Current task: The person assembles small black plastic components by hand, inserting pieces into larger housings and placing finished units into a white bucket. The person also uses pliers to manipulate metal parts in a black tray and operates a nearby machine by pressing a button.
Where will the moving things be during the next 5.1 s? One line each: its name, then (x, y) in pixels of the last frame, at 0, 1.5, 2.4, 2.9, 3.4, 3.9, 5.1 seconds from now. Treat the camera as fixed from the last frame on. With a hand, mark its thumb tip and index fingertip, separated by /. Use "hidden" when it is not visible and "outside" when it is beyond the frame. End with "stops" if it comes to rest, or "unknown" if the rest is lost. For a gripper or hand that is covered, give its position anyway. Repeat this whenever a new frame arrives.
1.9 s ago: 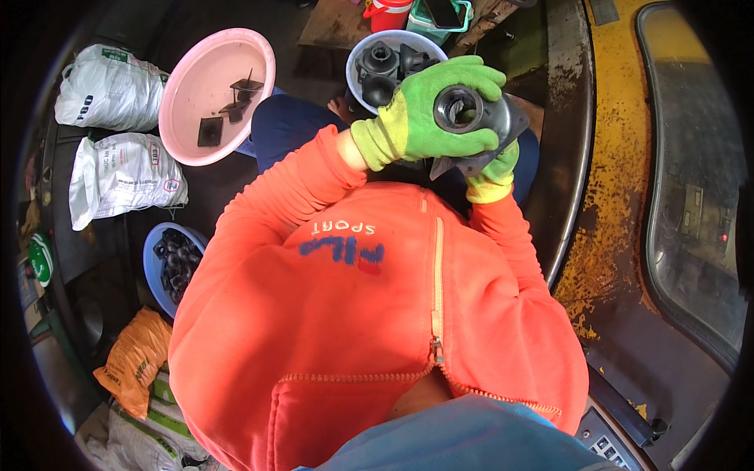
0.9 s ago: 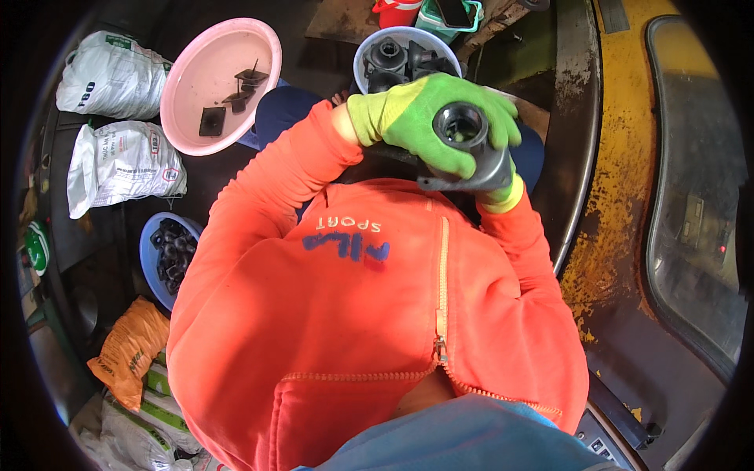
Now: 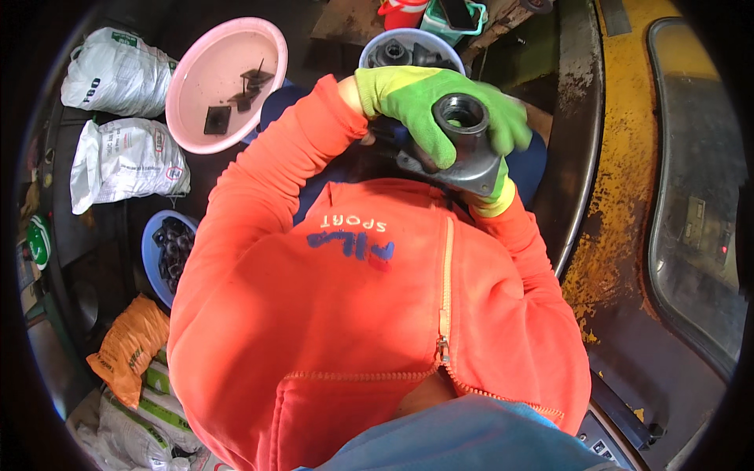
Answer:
black plastic horn housing with square flange: (462, 139) (489, 123) (501, 117) (483, 164) (458, 91) (419, 102) (435, 72)
small black-handled trimming knife: hidden hidden hidden hidden (492, 124) (496, 97) (452, 105)
left hand: (436, 176)/(497, 153) (504, 148)/(508, 103) (496, 159)/(527, 92) (479, 193)/(513, 162) (454, 112)/(484, 69) (408, 59)/(450, 67) (438, 92)/(450, 20)
right hand: (424, 151)/(438, 100) (441, 132)/(470, 83) (470, 113)/(483, 71) (441, 202)/(443, 130) (495, 96)/(465, 86) (482, 83)/(494, 65) (456, 106)/(435, 118)

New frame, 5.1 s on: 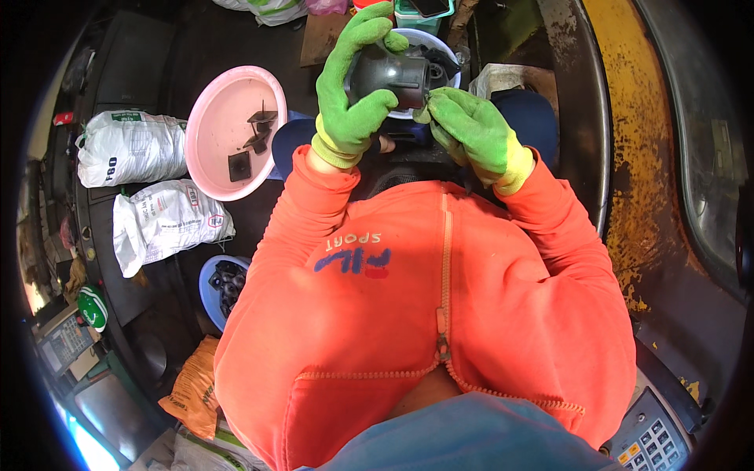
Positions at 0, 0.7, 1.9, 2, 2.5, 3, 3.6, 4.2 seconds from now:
black plastic horn housing with square flange: (389, 78) (408, 85) (376, 79) (376, 78) (380, 88) (292, 90) hidden hidden
small black-handled trimming knife: (429, 99) (464, 68) (429, 94) (428, 96) (447, 152) (492, 50) (489, 107) (480, 108)
left hand: (396, 97)/(385, 20) (418, 159)/(364, 27) (384, 95)/(381, 10) (385, 100)/(378, 10) (414, 145)/(372, 27) (311, 97)/(262, 65) (197, 257)/(196, 250) (396, 92)/(402, 86)
right hand: (432, 99)/(418, 117) (440, 79)/(421, 55) (434, 112)/(422, 97) (432, 113)/(420, 101) (430, 110)/(411, 124) (497, 25)/(467, 21) (482, 84)/(468, 83) (481, 84)/(464, 86)

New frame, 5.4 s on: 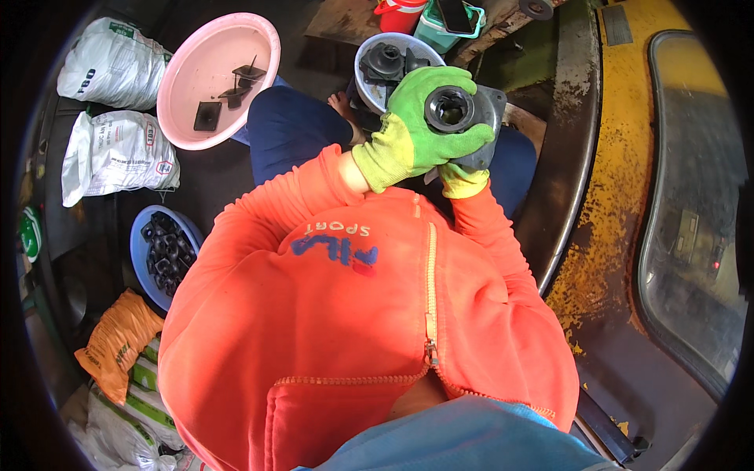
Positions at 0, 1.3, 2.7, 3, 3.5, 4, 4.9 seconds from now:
black plastic horn housing with square flange: (465, 120) (454, 129) (442, 130) (422, 145) (445, 123) (419, 160) (450, 133)
left hand: (472, 136)/(471, 92) (459, 151)/(479, 105) (445, 167)/(470, 123) (421, 173)/(459, 146) (455, 154)/(472, 111) (391, 200)/(457, 169) (455, 161)/(473, 119)
right hand: (436, 117)/(442, 89) (412, 154)/(421, 106) (408, 156)/(408, 106) (407, 140)/(411, 92) (401, 154)/(414, 96) (401, 154)/(405, 104) (412, 144)/(410, 113)

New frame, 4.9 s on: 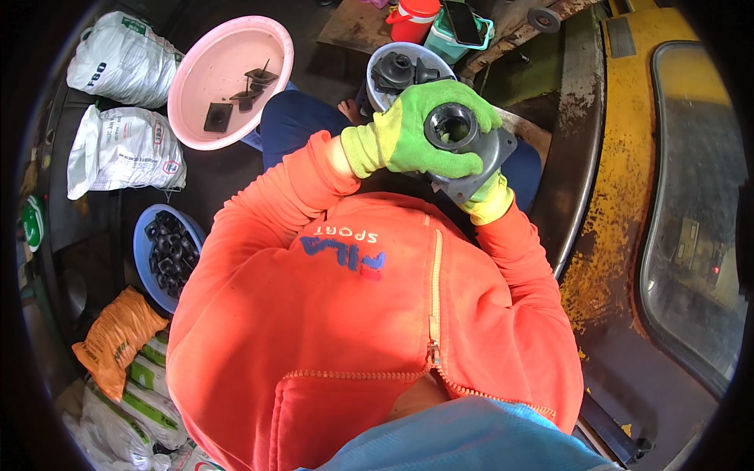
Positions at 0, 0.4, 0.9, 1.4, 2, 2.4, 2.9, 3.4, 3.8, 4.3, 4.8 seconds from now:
black plastic horn housing with square flange: (464, 141) (463, 121) (469, 130) (428, 174) (472, 133) (444, 164) (378, 35) (396, 62) (478, 98) (464, 105) (477, 132)
small black-handled trimming knife: hidden hidden hidden hidden hidden hidden (478, 138) (493, 145) (465, 170) hidden hidden
left hand: (468, 168)/(486, 129) (467, 148)/(484, 110) (484, 155)/(484, 108) (408, 203)/(460, 182) (487, 146)/(483, 101) (438, 198)/(473, 169) (410, 49)/(422, 20) (387, 49)/(441, 55) (468, 127)/(471, 64) (474, 124)/(473, 76) (493, 160)/(491, 107)
right hand: (426, 151)/(425, 121) (442, 139)/(444, 102) (435, 134)/(443, 94) (408, 172)/(408, 128) (451, 123)/(463, 87) (420, 181)/(406, 136) (492, 114)/(465, 111) (514, 127)/(476, 115) (486, 121)/(485, 99) (464, 137)/(451, 123) (474, 126)/(461, 87)

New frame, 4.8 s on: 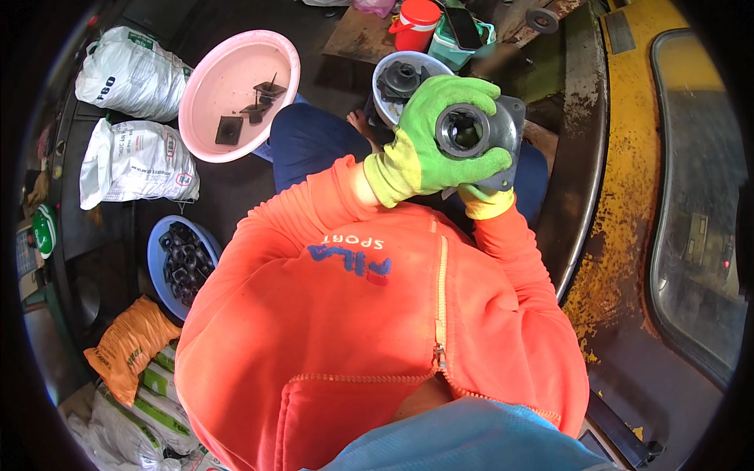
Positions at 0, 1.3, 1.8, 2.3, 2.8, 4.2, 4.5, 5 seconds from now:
black plastic horn housing with square flange: (477, 137) (474, 151) (447, 147) (430, 119) (411, 118) (434, 106) (432, 114) (395, 101)
small black-handled trimming knife: hidden hidden hidden (478, 114) (457, 118) (472, 165) (472, 130) (461, 123)
left hand: (495, 164)/(490, 111) (478, 186)/(497, 140) (430, 184)/(482, 151) (407, 70)/(447, 78) (398, 82)/(434, 80) (422, 132)/(437, 91) (437, 169)/(412, 63) (353, 55)/(428, 62)
right hand: (474, 131)/(460, 93) (434, 170)/(435, 128) (479, 146)/(439, 160) (463, 109)/(460, 92) (465, 128)/(460, 105) (469, 134)/(440, 158) (470, 106)/(441, 101) (472, 104)/(463, 86)

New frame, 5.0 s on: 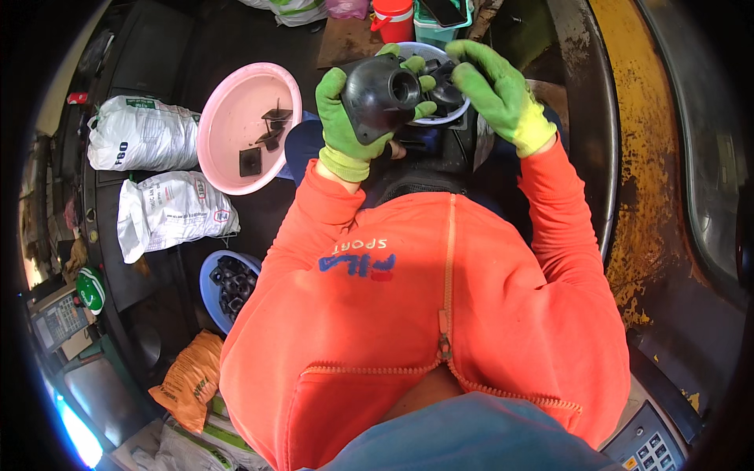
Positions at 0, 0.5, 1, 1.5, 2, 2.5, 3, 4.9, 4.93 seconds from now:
black plastic horn housing with square flange: (379, 97) (385, 92) (381, 75) (385, 85) (346, 67) (242, 234) hidden hidden hidden
black plastic horn housing with square flange: (394, 73) (394, 73) (394, 73) (394, 73) (394, 73) (394, 73) (394, 73) (477, 100) (479, 104)
small black-handled trimming knife: (448, 99) (435, 95) (432, 99) (433, 107) (512, 63) (481, 92) (487, 70) hidden hidden
left hand: (323, 68)/(399, 50) (366, 92)/(398, 50) (369, 104)/(387, 25) (403, 124)/(354, 17) (324, 73)/(342, 17) (224, 246)/(234, 231) (284, 125)/(279, 108) (490, 116)/(488, 82) (490, 124)/(491, 90)
right hand: (454, 77)/(440, 62) (444, 106)/(432, 84) (431, 126)/(428, 107) (435, 108)/(419, 109) (510, 39)/(483, 36) (470, 68)/(457, 67) (488, 58)/(479, 46) (448, 127)/(443, 84) (450, 134)/(443, 90)

